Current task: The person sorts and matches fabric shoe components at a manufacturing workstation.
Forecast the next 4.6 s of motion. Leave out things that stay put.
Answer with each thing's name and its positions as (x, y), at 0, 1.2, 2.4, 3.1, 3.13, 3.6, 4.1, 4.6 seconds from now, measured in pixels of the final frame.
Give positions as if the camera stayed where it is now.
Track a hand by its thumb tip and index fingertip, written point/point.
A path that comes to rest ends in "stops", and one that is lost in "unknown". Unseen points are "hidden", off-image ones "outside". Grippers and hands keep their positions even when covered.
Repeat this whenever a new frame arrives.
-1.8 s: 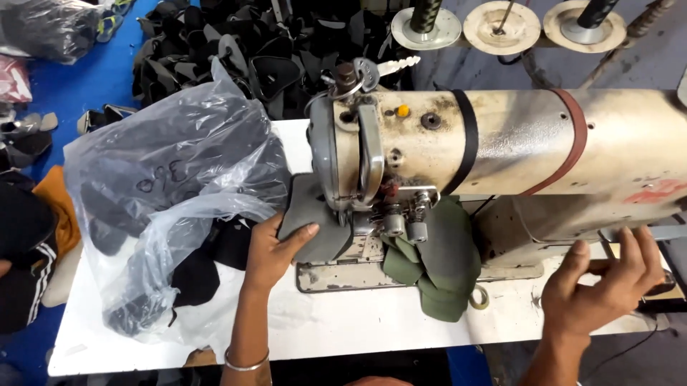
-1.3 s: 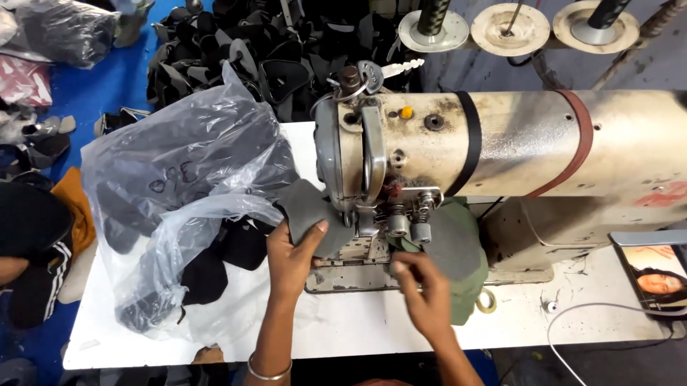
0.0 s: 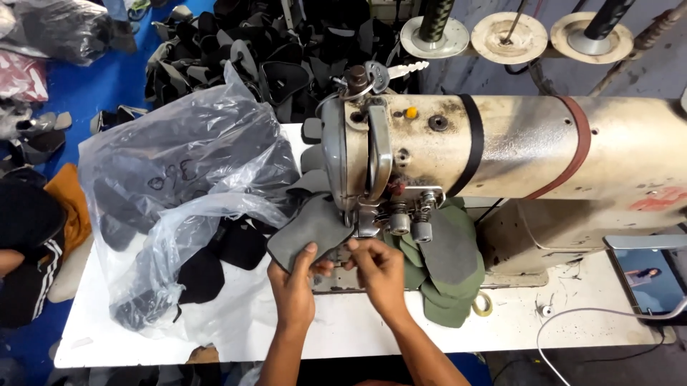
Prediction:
grey and black layered fabric piece: (309, 231) (325, 218) stops
green and grey fabric piece: (449, 247) (452, 253) (390, 285) (397, 293) (399, 292) (385, 298) (398, 284) (383, 287)
black fabric piece: (243, 243) (243, 243) (243, 243) (243, 243) (243, 243) (249, 248) (273, 246) (265, 254)
left hand: (310, 247)/(312, 239) (330, 276)/(321, 262) (383, 283)/(385, 271) (265, 253)/(256, 244) (268, 253)/(258, 250) (258, 244)/(244, 238) (254, 263)/(250, 250) (265, 244)/(244, 242)
right hand: (353, 243)/(348, 252) (438, 277)/(477, 248) (407, 294)/(405, 274) (409, 303)/(413, 279) (409, 302)/(412, 280) (403, 295)/(404, 273) (414, 284)/(414, 274) (403, 285)/(404, 272)

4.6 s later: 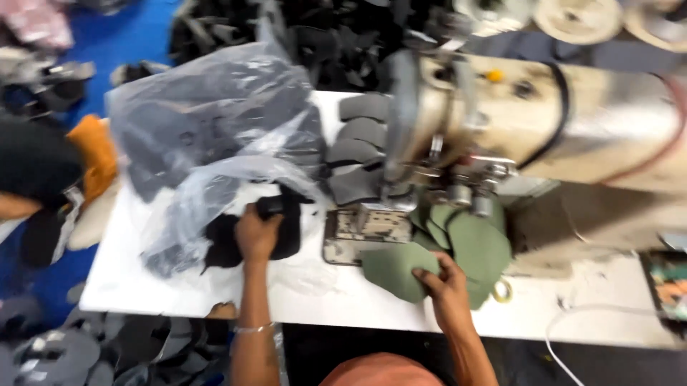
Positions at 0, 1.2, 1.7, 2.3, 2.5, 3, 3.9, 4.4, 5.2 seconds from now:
green and grey fabric piece: (399, 269) (379, 255) (357, 264) (362, 264) (361, 266) (353, 263) (346, 266) (360, 228) (357, 205)
black fabric piece: (279, 223) hidden (319, 263) hidden hidden hidden (310, 248) (332, 187) (333, 176)
left hand: (280, 213)/(259, 209) (381, 300)/(387, 286) (361, 267)/(364, 266) (346, 267)/(333, 252) (346, 271)/(339, 262) (339, 266)/(319, 246) (347, 259)/(347, 249) (364, 204)/(362, 202) (357, 212)/(357, 215)
right hand: (419, 270)/(421, 257) (407, 285)/(394, 264) (392, 278)/(389, 273) (394, 267)/(380, 264) (391, 268)/(379, 265) (391, 269)/(377, 279) (381, 281)/(385, 289) (391, 237)/(393, 257) (648, 239)/outside

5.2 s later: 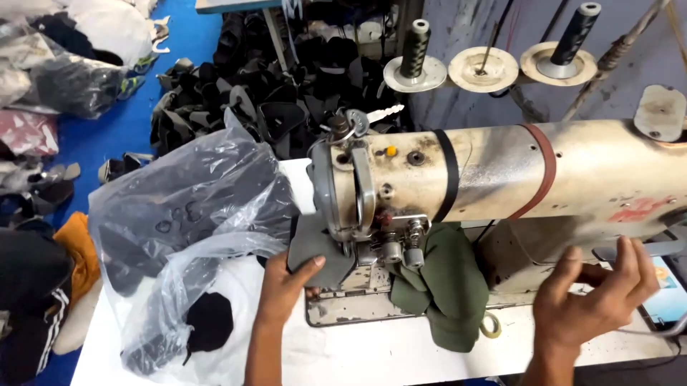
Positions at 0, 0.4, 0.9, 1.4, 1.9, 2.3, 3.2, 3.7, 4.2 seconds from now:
green and grey fabric piece: (321, 252) (319, 245) (310, 254) (301, 253) (307, 267) (313, 266) (311, 238) stops
black fabric piece: (294, 228) (293, 222) (281, 245) (269, 270) hidden hidden hidden hidden hidden
left hand: (320, 259)/(322, 261) (320, 254)/(321, 258) (321, 253)/(320, 253) (301, 254)/(294, 238) (309, 282)/(307, 274) (327, 285)/(327, 281) (319, 300)/(317, 293) (322, 293)/(317, 288) (318, 284)/(317, 279)
right hand: (569, 246)/(612, 241) (549, 260)/(577, 255) (347, 284)/(342, 278) (342, 270)/(342, 290) (348, 272)/(342, 286) (444, 257)/(448, 246) (461, 283)/(470, 274) (443, 277)/(463, 263) (441, 277)/(461, 261)

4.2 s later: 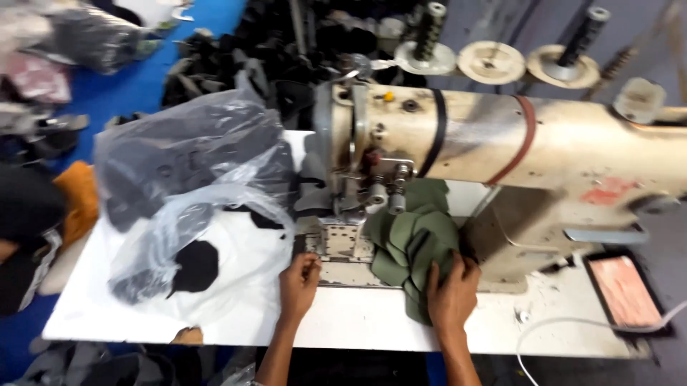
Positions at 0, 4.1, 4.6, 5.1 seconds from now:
stack of black fabric pieces: hidden (237, 250) (234, 244) (228, 219)
left hand: (317, 262)/(317, 257) (259, 242)/(242, 201) (224, 260)/(241, 213) (253, 252)/(238, 210)
right hand: (435, 263)/(455, 250) (437, 268)/(439, 267) (441, 275)/(443, 273) (441, 271)/(456, 276)

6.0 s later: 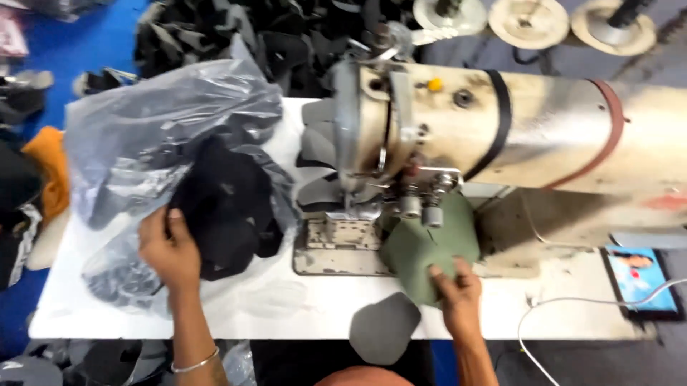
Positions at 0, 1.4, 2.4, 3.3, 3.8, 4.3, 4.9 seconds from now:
green and grey fabric piece: (423, 257) (366, 269) (313, 276) (325, 225) (317, 201) (314, 200) (309, 207)
black fabric piece with logo: (209, 214) (327, 264) (357, 274) (303, 180) (288, 171) (288, 169) (278, 195)
left hand: (176, 209)/(169, 205) (341, 289)/(344, 288) (311, 289)/(313, 277) (322, 202)/(320, 200) (312, 216)/(313, 215) (311, 214)/(313, 211) (321, 212)/(323, 213)
right hand: (435, 270)/(437, 259) (372, 281)/(360, 279) (360, 290)/(357, 276) (356, 237)/(368, 257) (389, 240)/(388, 226) (573, 239)/(610, 232) (352, 249)/(346, 245)

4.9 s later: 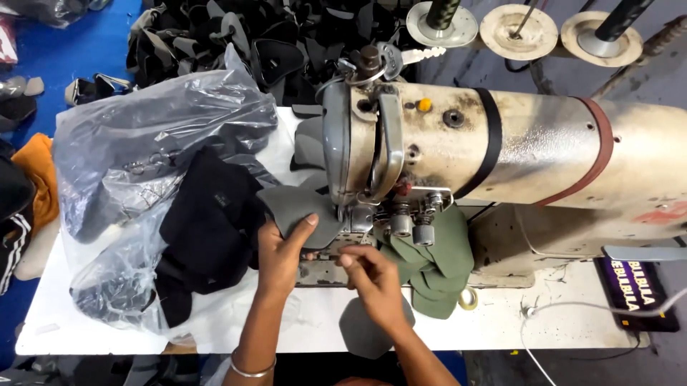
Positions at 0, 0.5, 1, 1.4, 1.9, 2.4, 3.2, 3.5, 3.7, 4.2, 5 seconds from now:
green and grey fabric piece: (301, 216) (296, 211) (303, 235) (307, 223) (308, 211) (308, 211) (308, 211) (308, 211) (308, 211) (308, 211) hidden
black fabric piece with logo: (270, 202) (261, 224) (322, 264) (337, 248) hidden hidden hidden hidden hidden hidden hidden
grey fabric piece: (374, 325) (374, 325) (374, 325) (374, 325) (374, 325) (364, 286) (349, 280) (341, 277) (325, 282) (318, 283) (321, 226)
black fabric piece with logo: (204, 241) (204, 241) (204, 241) (204, 241) (204, 241) (188, 242) (352, 299) (329, 264) (312, 239) (315, 244) hidden
left hand: (314, 219)/(317, 221) (296, 210)/(294, 199) (308, 250)/(306, 245) (325, 252)/(321, 245) (253, 226)/(251, 225) (184, 236)/(175, 230) (355, 277)/(349, 262) (306, 298)/(326, 304) (333, 290)/(334, 272) (318, 279)/(322, 270) (312, 236)/(311, 220)
right hand: (346, 257)/(340, 252) (343, 237)/(333, 251) (351, 241)/(344, 246) (606, 252)/(629, 244) (417, 310)/(432, 290) (381, 292)/(380, 281) (379, 282)/(370, 279) (376, 299)/(368, 297) (368, 310)/(355, 296) (359, 283)/(357, 285) (345, 241)/(349, 259)

